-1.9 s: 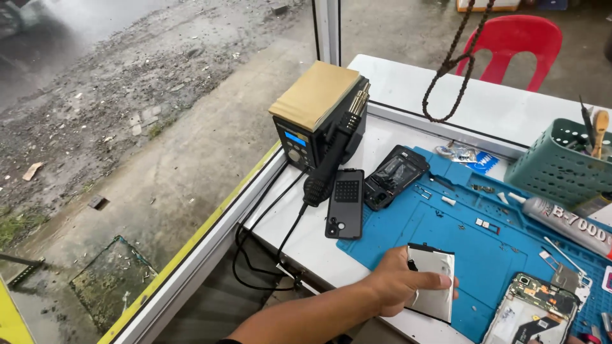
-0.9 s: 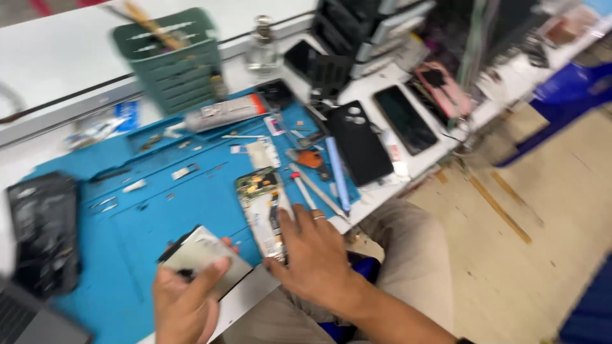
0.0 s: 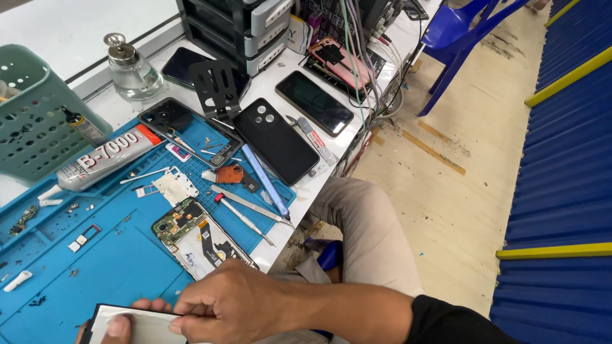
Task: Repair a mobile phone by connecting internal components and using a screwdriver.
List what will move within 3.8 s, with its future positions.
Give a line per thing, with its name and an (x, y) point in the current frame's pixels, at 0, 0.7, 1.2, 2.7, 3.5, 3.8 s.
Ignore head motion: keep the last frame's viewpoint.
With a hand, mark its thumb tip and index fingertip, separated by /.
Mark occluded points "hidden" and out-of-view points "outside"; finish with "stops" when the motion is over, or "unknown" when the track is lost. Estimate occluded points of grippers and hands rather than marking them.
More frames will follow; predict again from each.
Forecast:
white phone battery: (139, 330) (134, 334) (125, 328) outside outside outside
left hand: (125, 311)/(147, 307) (118, 311)/(115, 302) (102, 304)/(106, 298) (144, 327)/(163, 331) outside outside
right hand: (175, 323)/(188, 325) (166, 329)/(183, 324) (157, 323)/(189, 316) (166, 296)/(178, 295) outside outside

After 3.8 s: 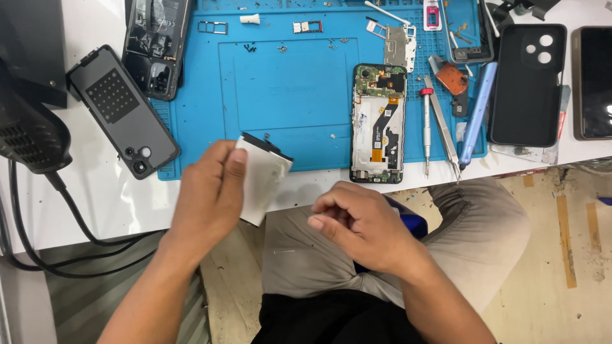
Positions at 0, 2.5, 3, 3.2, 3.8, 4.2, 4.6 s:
white phone battery: (258, 178) hidden hidden hidden (191, 141) stops
opened phone with cracked screen: (379, 123) (372, 127) (369, 128) (372, 130) (374, 137) (370, 137) (340, 129)
right hand: (313, 216)/(316, 214) (383, 192)/(395, 164) (382, 187)/(390, 176) (381, 185)/(390, 175) (376, 195)/(385, 176) (377, 209)/(377, 183) (355, 209)/(359, 183)

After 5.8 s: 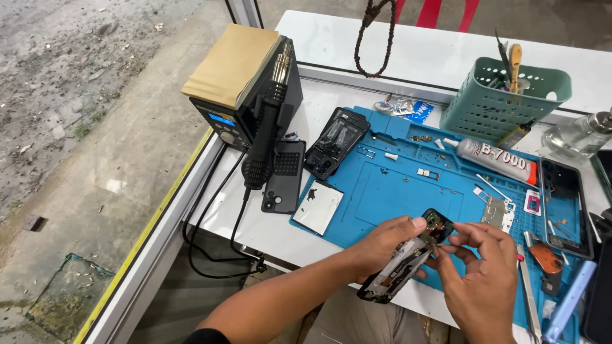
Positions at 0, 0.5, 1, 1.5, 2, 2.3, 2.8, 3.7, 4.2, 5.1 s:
opened phone with cracked screen: (405, 256) (407, 259) (401, 259) (399, 257) (393, 240) (397, 217) (419, 221) (423, 232) (448, 237) (428, 215)
left hand: (422, 219)/(434, 234) (424, 221)/(438, 238) (421, 219)/(431, 238) (416, 217)/(427, 237) (401, 196)/(425, 231) (390, 174)/(428, 207) (410, 178)/(449, 202) (425, 190)/(452, 209) (441, 194)/(479, 223) (424, 194)/(428, 192)
right hand: (439, 247)/(457, 225) (436, 248)/(457, 225) (429, 257)/(448, 228) (428, 254)/(434, 230) (424, 290)/(406, 257) (423, 301)/(398, 250) (431, 278)/(439, 264) (420, 281)/(434, 266) (427, 294)/(437, 266) (420, 271)/(432, 256)

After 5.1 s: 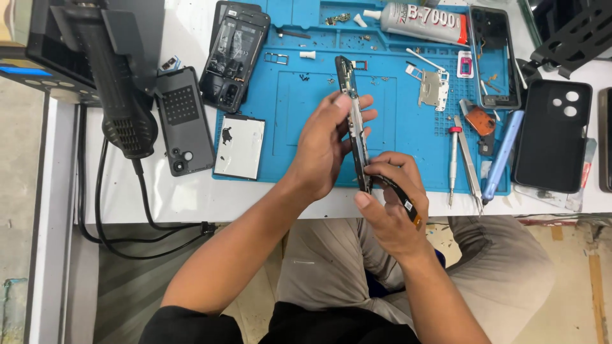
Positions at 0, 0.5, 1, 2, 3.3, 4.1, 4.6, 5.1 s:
opened phone with cracked screen: (355, 124) (349, 122) (354, 127) (365, 130) (369, 155) (364, 192) (355, 159) (372, 129)
left hand: (344, 100)/(352, 93) (360, 161)/(336, 95) (363, 163)/(351, 110) (377, 176)/(359, 106) (323, 93)/(406, 87) (330, 122)/(412, 147) (315, 93)/(391, 108) (356, 108)/(402, 93)
right hand: (359, 191)/(369, 168) (365, 186)/(361, 172) (369, 191)/(362, 176) (383, 193)/(370, 180) (413, 196)/(375, 177) (427, 275)/(400, 293) (405, 225)/(399, 214) (439, 201)/(440, 195)

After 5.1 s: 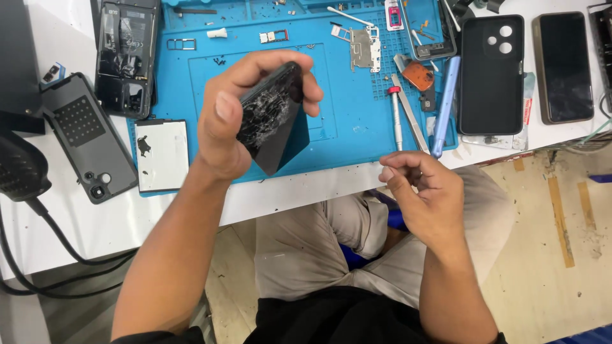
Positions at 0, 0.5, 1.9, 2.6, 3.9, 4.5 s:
opened phone with cracked screen: (272, 118) (245, 102) (232, 96) (217, 89) (221, 107) (232, 122)
orange pry tool with metal blade: (415, 75) (409, 75) (350, 135) (305, 138) (330, 143) (352, 150)
left hand: (227, 103)/(307, 66) (169, 54)/(259, 40) (159, 62)/(233, 48) (131, 55)/(216, 40) (174, 66)/(203, 38) (195, 74)/(214, 51)
right hand: (387, 171)/(388, 165) (417, 91)/(420, 74) (354, 142)/(354, 135) (316, 142)/(307, 139) (349, 145)/(341, 148) (352, 150)/(352, 156)

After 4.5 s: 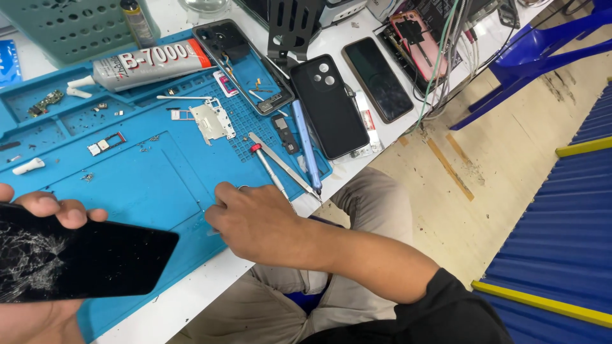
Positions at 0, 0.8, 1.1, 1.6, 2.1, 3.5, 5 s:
opened phone with cracked screen: (72, 256) (56, 252) (56, 247) (54, 248) (51, 249) (56, 279) (54, 262)
orange pry tool with metal blade: (216, 230) (210, 215) (184, 222) (178, 228) (179, 229) (164, 224) (163, 223)
left hand: outside/(8, 193) outside/(16, 187) outside/(24, 180) outside/(14, 182) outside/(2, 184) outside/(38, 199) outside/(35, 190)
right hand: (229, 219)/(231, 224) (192, 232)/(190, 215) (182, 224)/(170, 221) (178, 229)/(165, 224) (178, 231)/(164, 226) (168, 230)/(160, 223) (160, 227)/(169, 233)

